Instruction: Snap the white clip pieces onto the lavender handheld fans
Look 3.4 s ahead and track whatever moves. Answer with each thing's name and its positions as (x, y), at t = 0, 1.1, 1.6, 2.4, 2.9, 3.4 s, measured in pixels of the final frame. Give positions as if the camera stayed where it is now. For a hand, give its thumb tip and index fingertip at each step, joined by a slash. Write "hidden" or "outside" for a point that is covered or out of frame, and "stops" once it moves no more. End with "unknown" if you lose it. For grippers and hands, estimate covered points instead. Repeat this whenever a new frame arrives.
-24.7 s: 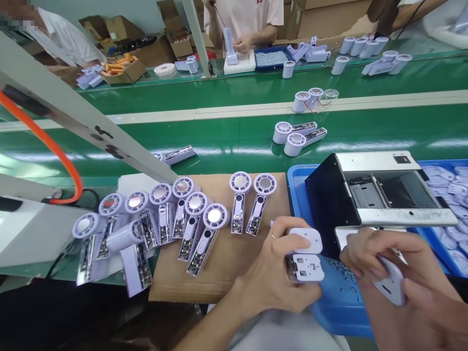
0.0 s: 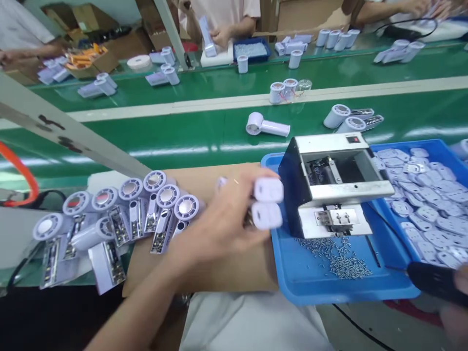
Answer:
pair of lavender handheld fans: (260, 205) (218, 132) stops
pair of lavender handheld fans: (173, 216) (171, 238) (230, 207) (244, 243) (240, 246) (250, 251)
white clip piece: hidden hidden hidden (248, 221) (255, 223) (264, 230)
white clip piece: hidden hidden hidden (275, 222) (300, 229) (276, 250)
left hand: (266, 213)/(275, 180) (151, 242)/(195, 244) (214, 222)/(236, 199) (271, 261)/(257, 210) (274, 259)/(248, 228) (286, 273)/(258, 238)

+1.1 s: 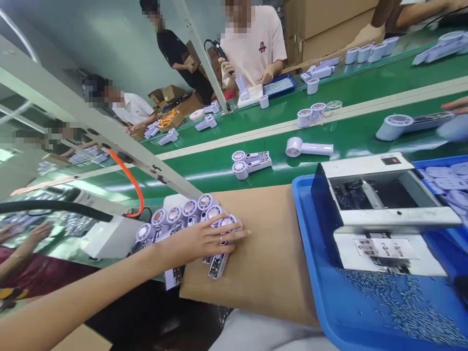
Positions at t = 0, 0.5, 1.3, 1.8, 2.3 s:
pair of lavender handheld fans: (219, 246) (263, 224) (274, 255) (271, 258) (281, 265)
white clip piece: hidden hidden (278, 238) (287, 241) (297, 249)
white clip piece: hidden hidden (302, 240) (324, 249) (302, 265)
left hand: (203, 249)/(235, 256) (251, 237)/(270, 217) (307, 284)/(287, 229) (310, 282)/(279, 245) (325, 301)/(289, 255)

